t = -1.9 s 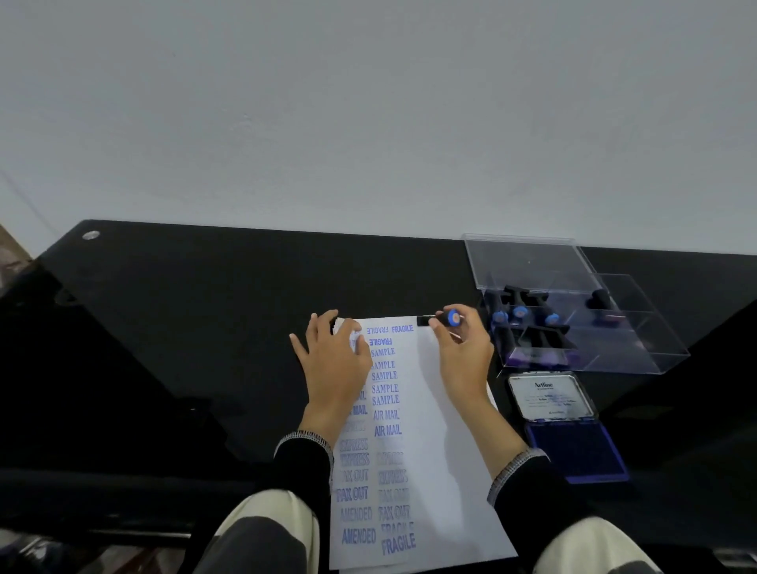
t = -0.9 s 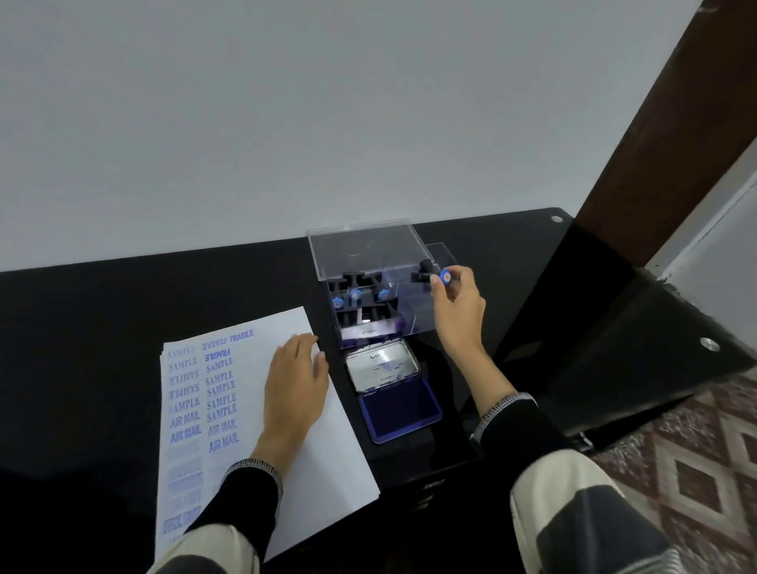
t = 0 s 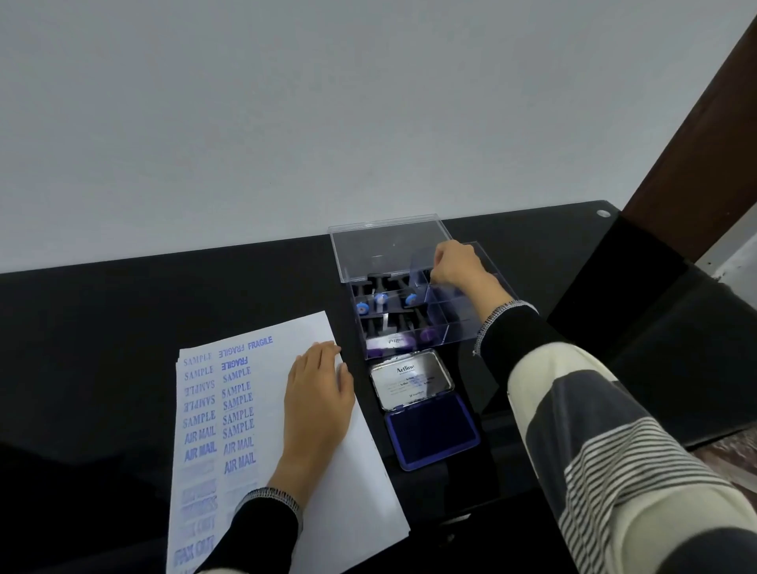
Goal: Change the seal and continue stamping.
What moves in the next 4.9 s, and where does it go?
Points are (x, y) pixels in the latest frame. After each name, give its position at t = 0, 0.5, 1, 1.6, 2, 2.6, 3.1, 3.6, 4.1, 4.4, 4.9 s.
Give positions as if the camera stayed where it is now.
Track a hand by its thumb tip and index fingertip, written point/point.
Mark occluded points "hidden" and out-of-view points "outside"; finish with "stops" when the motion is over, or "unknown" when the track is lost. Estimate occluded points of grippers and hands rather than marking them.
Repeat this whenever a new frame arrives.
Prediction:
black stamp with light blue cap: (449, 282) (436, 290) stops
black stamp with dark blue cap: (454, 273) (455, 275) (461, 242) (467, 301) (445, 388) (436, 398) (435, 397) (432, 392) (435, 397) stops
left hand: (343, 365)/(339, 350) (342, 364)/(341, 352) (403, 396)/(372, 331) (404, 407)/(369, 333) (410, 477)/(382, 388) (318, 404)/(313, 372) (282, 412)/(227, 395) (259, 405)/(213, 391) (252, 400)/(209, 398) (218, 405)/(212, 398) (228, 407)/(214, 384)
right hand: (439, 274)/(437, 268) (464, 258)/(467, 246) (456, 253)/(459, 250) (459, 309)/(470, 295) (435, 396)/(436, 372) (427, 400)/(427, 396) (425, 399)/(429, 391) (427, 395)/(422, 394) (429, 401)/(427, 399) stops

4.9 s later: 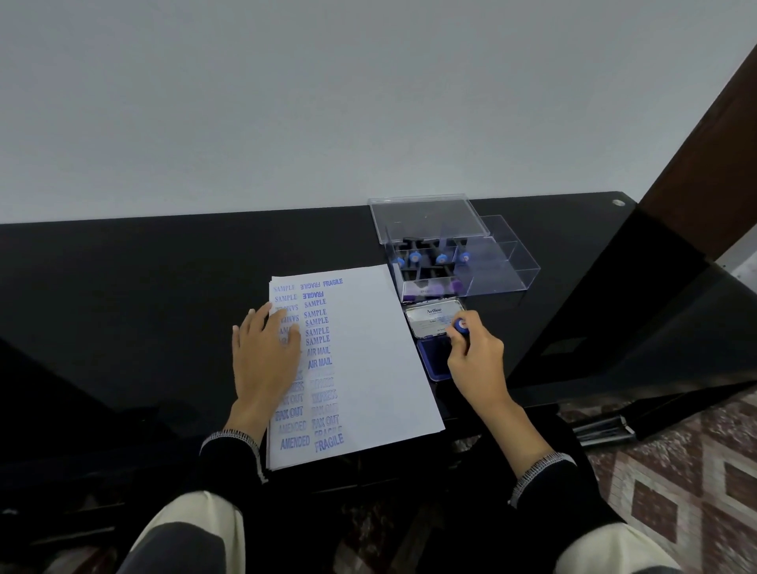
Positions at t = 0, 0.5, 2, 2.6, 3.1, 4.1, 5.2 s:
black stamp with dark blue cap: (460, 329) (459, 328) (362, 290) (334, 274) (333, 276) (333, 275) (358, 270)
left hand: (292, 325)/(279, 309) (300, 327)/(281, 311) (317, 334)/(303, 306) stops
right hand: (456, 331)/(453, 329) (455, 329)/(452, 329) (367, 276)/(363, 280) (329, 266)/(332, 265) (328, 268)/(333, 266) (325, 266)/(330, 267) (357, 256)/(359, 257)

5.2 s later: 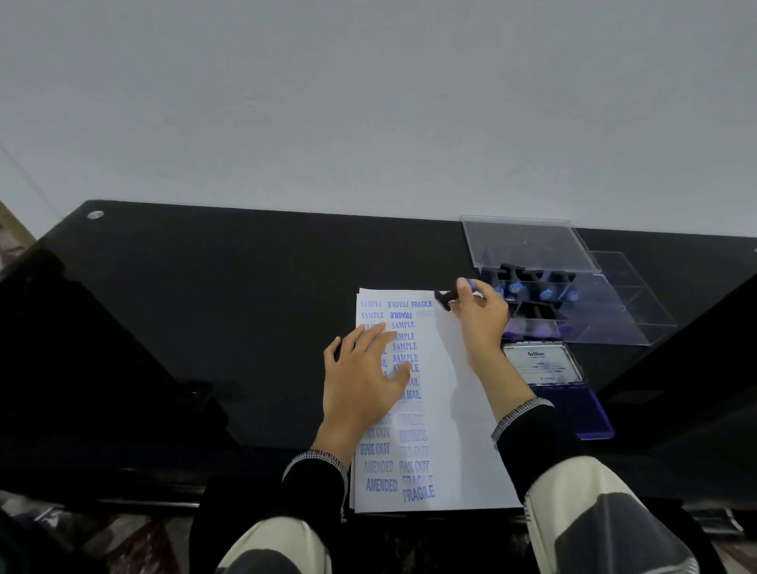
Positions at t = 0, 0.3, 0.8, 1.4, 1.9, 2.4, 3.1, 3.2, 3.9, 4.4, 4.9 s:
black stamp with dark blue cap: (455, 296) (457, 298) (445, 301) (570, 369) (628, 405) (592, 404) (598, 400) (605, 406) (604, 413) (603, 410) (599, 398)
left hand: (406, 359)/(392, 328) (407, 359)/(392, 328) (408, 361)/(393, 330) (433, 371)/(442, 358) (542, 434)/(526, 382) (538, 431)/(526, 378) (511, 393)/(514, 370) (486, 372)/(494, 356) (404, 357)/(394, 335) stops
right hand: (458, 280)/(458, 281) (467, 282)/(465, 287) (445, 301)/(450, 293) (573, 364)/(580, 362) (614, 399)/(622, 393) (591, 405)/(587, 386) (586, 399)/(587, 389) (594, 398)/(590, 387) (596, 404)/(590, 398) (595, 402)/(589, 398) (592, 390)/(583, 387)

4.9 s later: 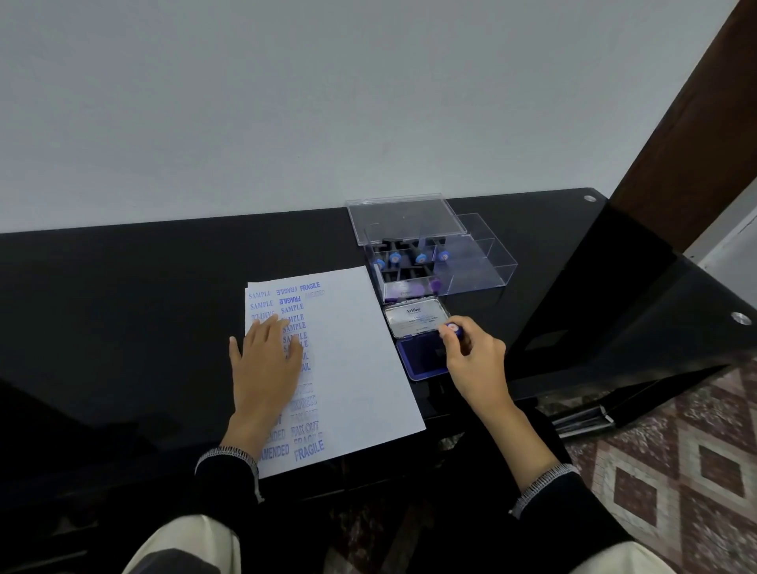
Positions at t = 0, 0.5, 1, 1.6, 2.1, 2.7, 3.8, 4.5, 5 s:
black stamp with dark blue cap: (453, 333) (453, 331) (455, 339) (454, 337) (392, 333) (357, 339) (312, 288) stops
left hand: (294, 337)/(283, 320) (294, 338)/(283, 320) (294, 338)/(282, 320) (292, 337)/(284, 321) (293, 337)/(284, 317) (296, 322)/(288, 317) (300, 318)/(294, 295) (285, 313)/(267, 296) (283, 313)/(263, 295)
right hand: (446, 327)/(441, 327) (445, 327)/(441, 326) (448, 335)/(444, 331) (449, 331)/(444, 329) (413, 322)/(394, 321) (372, 329)/(366, 323) (304, 282)/(310, 279) stops

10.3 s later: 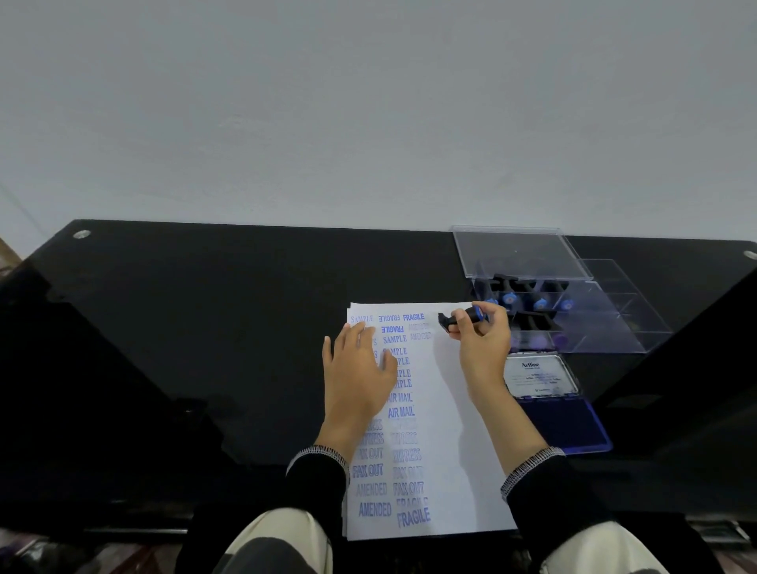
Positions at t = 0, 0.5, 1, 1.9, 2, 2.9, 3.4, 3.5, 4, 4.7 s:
black stamp with dark blue cap: (462, 317) (462, 320) (541, 356) (600, 403) (599, 402) (580, 407) stops
left hand: (388, 346)/(368, 322) (389, 346)/(368, 322) (387, 351)/(391, 349) (551, 453)/(521, 385) (549, 451)/(520, 384) (548, 438)/(519, 384) (391, 359)/(378, 339) (389, 362)/(362, 337) (405, 374)/(361, 339) (406, 375)/(361, 338)
right hand: (462, 310)/(473, 303) (463, 315)/(473, 308) (531, 352)/(535, 349) (589, 402)/(595, 407) (585, 399)/(593, 405) (571, 408)/(576, 402) (573, 408)/(577, 399) (574, 409)/(580, 402) (573, 410)/(577, 403) (572, 409)/(574, 395)

